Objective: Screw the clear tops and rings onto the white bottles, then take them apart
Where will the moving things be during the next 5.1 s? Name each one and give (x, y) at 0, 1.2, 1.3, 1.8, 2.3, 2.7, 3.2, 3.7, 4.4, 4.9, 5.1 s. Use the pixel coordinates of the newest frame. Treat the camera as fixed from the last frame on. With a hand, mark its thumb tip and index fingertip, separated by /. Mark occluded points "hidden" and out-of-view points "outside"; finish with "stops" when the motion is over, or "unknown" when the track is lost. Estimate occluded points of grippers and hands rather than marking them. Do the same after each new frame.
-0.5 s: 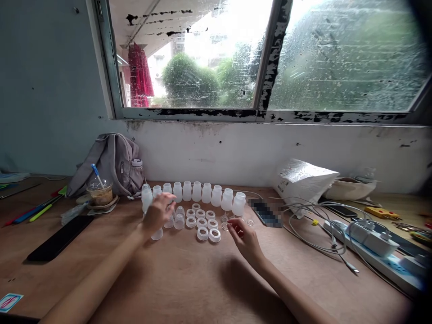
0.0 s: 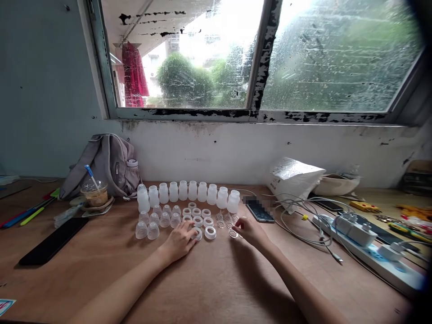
white plastic bottle: (154, 196) (154, 196) (154, 196) (154, 196) (154, 196) (154, 196) (154, 194) (187, 212) (204, 234) (201, 233) (201, 233)
white screw ring: (197, 234) (200, 251) (201, 252) (204, 246) (210, 247) (216, 235) (219, 232) (220, 225) (213, 228) (210, 231) (210, 231)
clear nipple top with pull ring: (234, 230) (202, 246) (202, 247) (206, 241) (211, 241) (217, 232) (219, 230) (222, 223) (217, 227) (216, 230) (216, 230)
left hand: (196, 239)/(199, 237) (204, 255)/(207, 241) (202, 244)/(204, 244) (200, 233)/(203, 235) (208, 257)/(212, 238) (183, 211)/(182, 206) (158, 193)/(157, 191) (182, 207)/(186, 203) (206, 239)/(202, 225) (206, 240)/(205, 229) (204, 238)/(205, 229)
right hand: (234, 226)/(237, 230) (215, 240)/(211, 241) (216, 245)/(209, 241) (208, 243)/(209, 243) (215, 243)/(216, 241) (219, 238)/(212, 230) (219, 232)/(213, 226) (227, 222)/(217, 215) (220, 228)/(221, 224) (219, 232)/(217, 225) (218, 232)/(217, 227)

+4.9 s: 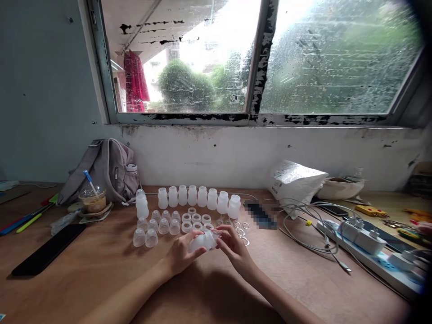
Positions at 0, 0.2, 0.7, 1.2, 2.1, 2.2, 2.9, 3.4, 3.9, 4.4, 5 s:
white plastic bottle: (198, 243) (198, 242) (194, 252) (195, 253) (199, 258) (200, 257) (201, 252) (202, 249) (209, 248) (223, 234) (226, 243)
white screw ring: (209, 239) (209, 240) (208, 241) (209, 243) (212, 250) (212, 251) (210, 245) (202, 227) (202, 228) (209, 222) (211, 239)
clear nipple top with pull ring: (215, 238) (215, 238) (214, 238) (215, 239) (218, 246) (218, 247) (215, 240) (201, 219) (198, 220) (202, 217) (202, 236)
clear dome cap: (175, 227) (175, 227) (175, 227) (175, 227) (175, 227) (175, 227) (175, 227) (175, 227) (175, 227) (175, 225) (197, 234)
left hand: (205, 249)/(204, 237) (203, 247)/(204, 236) (198, 238)/(204, 239) (200, 241)/(206, 241) (204, 247)/(208, 247) (205, 249)/(208, 247) unknown
right hand: (218, 240)/(217, 233) (218, 240)/(217, 235) (220, 237)/(215, 234) (220, 237)/(218, 239) (219, 243)/(224, 253) (218, 245)/(224, 253) (213, 245)/(210, 244) (209, 246)/(208, 232) (208, 250)/(206, 237) (224, 230)/(222, 227) (225, 238)/(223, 236)

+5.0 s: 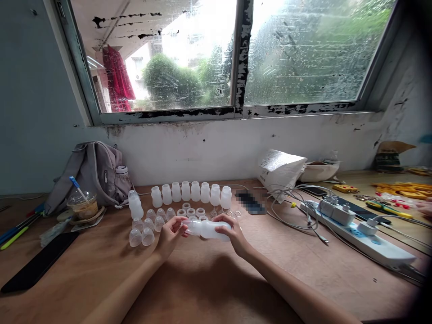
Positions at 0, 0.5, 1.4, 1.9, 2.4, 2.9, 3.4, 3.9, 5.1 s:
white plastic bottle: (217, 230) (216, 236) (167, 190) (145, 196) (145, 201) stops
white screw ring: (203, 229) (200, 234) (159, 179) (144, 186) (145, 191) stops
clear nipple top with pull ring: hidden hidden hidden hidden hidden hidden (235, 225) (217, 228) (204, 234)
clear dome cap: (191, 227) (191, 234) (158, 174) (143, 182) (144, 187) stops
left hand: (187, 224)/(187, 220) (190, 228)/(188, 232) (166, 174)/(161, 171) (151, 181)/(146, 179) (153, 187)/(147, 185) (157, 188)/(155, 182) (206, 241)/(207, 236) (201, 236)/(201, 230) (201, 229)/(203, 232)
right hand: (217, 227)/(215, 225) (218, 228)/(217, 230) (218, 217)/(216, 213) (215, 220)/(213, 218) (214, 223)/(211, 221) (217, 219)/(215, 216) (233, 214)/(233, 210) (219, 226)/(220, 227) (207, 238)/(204, 235)

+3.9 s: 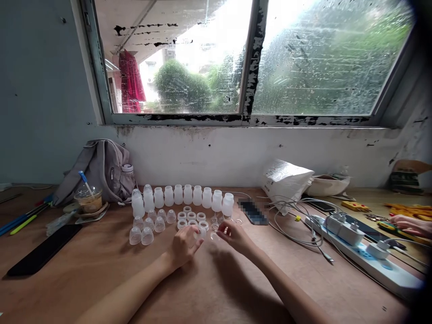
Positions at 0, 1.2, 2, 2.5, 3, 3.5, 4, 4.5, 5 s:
white plastic bottle: (159, 197) (159, 197) (159, 197) (159, 197) (159, 197) (160, 197) (165, 195) (189, 233) (190, 237)
white screw ring: (200, 234) (201, 243) (207, 241) (194, 236) (197, 236) (200, 234) (201, 231) (202, 230) (201, 233)
clear nipple top with pull ring: (217, 234) (203, 239) (209, 239) (200, 236) (203, 236) (206, 233) stops
left hand: (200, 240)/(200, 235) (200, 233)/(202, 237) (201, 249)/(207, 239) (192, 235)/(196, 231) (192, 229)/(196, 225) (162, 195)/(160, 191) (169, 196)/(169, 194) (192, 239)/(190, 221) (194, 248)/(193, 229)
right hand: (219, 232)/(219, 234) (206, 243)/(203, 240) (212, 239)/(211, 236) (204, 240)/(202, 233) (205, 238)/(205, 239) (209, 235)/(208, 237) (210, 233)/(208, 235) (213, 230)/(210, 230) (213, 231)/(209, 231)

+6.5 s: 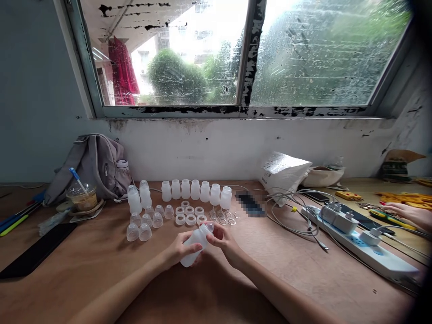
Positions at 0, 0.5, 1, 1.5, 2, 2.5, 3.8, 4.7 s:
white plastic bottle: (193, 249) (196, 231) (213, 221) (217, 224) (218, 228) (215, 228) (155, 193) (155, 191)
white screw ring: (204, 233) (186, 217) (197, 214) (200, 221) (198, 227) (195, 224) hidden (155, 184)
clear nipple top with pull ring: (209, 228) (181, 210) (191, 211) (194, 220) hidden hidden hidden hidden
clear dome cap: (157, 221) (157, 221) (157, 219) (188, 224) (192, 227) (189, 223) hidden (154, 180)
left hand: (202, 244)/(204, 243) (194, 231)/(193, 220) (160, 219)/(163, 211) (182, 222)/(182, 220) (189, 230)/(185, 227) (185, 221)/(185, 217) (156, 180)/(156, 179) (181, 225)/(181, 224)
right hand: (207, 234)/(202, 226) (201, 240)/(202, 225) (218, 217)/(215, 216) (222, 220)/(220, 217) (220, 225)/(219, 221) (215, 227)/(214, 222) (210, 233)/(205, 231) (213, 218)/(214, 216)

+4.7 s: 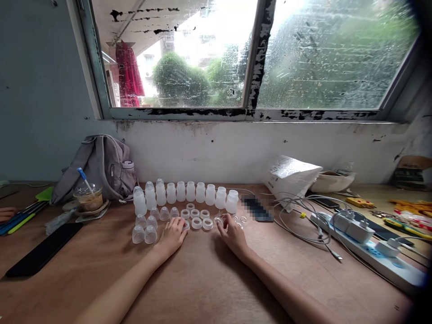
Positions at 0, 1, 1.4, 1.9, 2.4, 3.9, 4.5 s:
white plastic bottle: (171, 193) (171, 193) (171, 193) (171, 193) (171, 193) (171, 193) (190, 225)
white screw ring: (185, 225) (198, 242) (197, 244) (200, 243) (209, 238) (217, 230) (214, 223)
clear nipple top with pull ring: (219, 221) (204, 236) (200, 240) (202, 240) (210, 235) (217, 227) (216, 221)
left hand: (186, 229)/(186, 227) (201, 249)/(200, 235) (202, 249)/(200, 236) (199, 231)/(198, 232) (205, 240)/(207, 236) (175, 190)/(174, 188) (187, 215)/(189, 213)
right hand: (219, 223)/(219, 221) (214, 238)/(206, 229) (213, 238)/(206, 231) (207, 243)/(203, 240) (212, 237)/(212, 235) (220, 232)/(211, 224) (219, 221)/(213, 215)

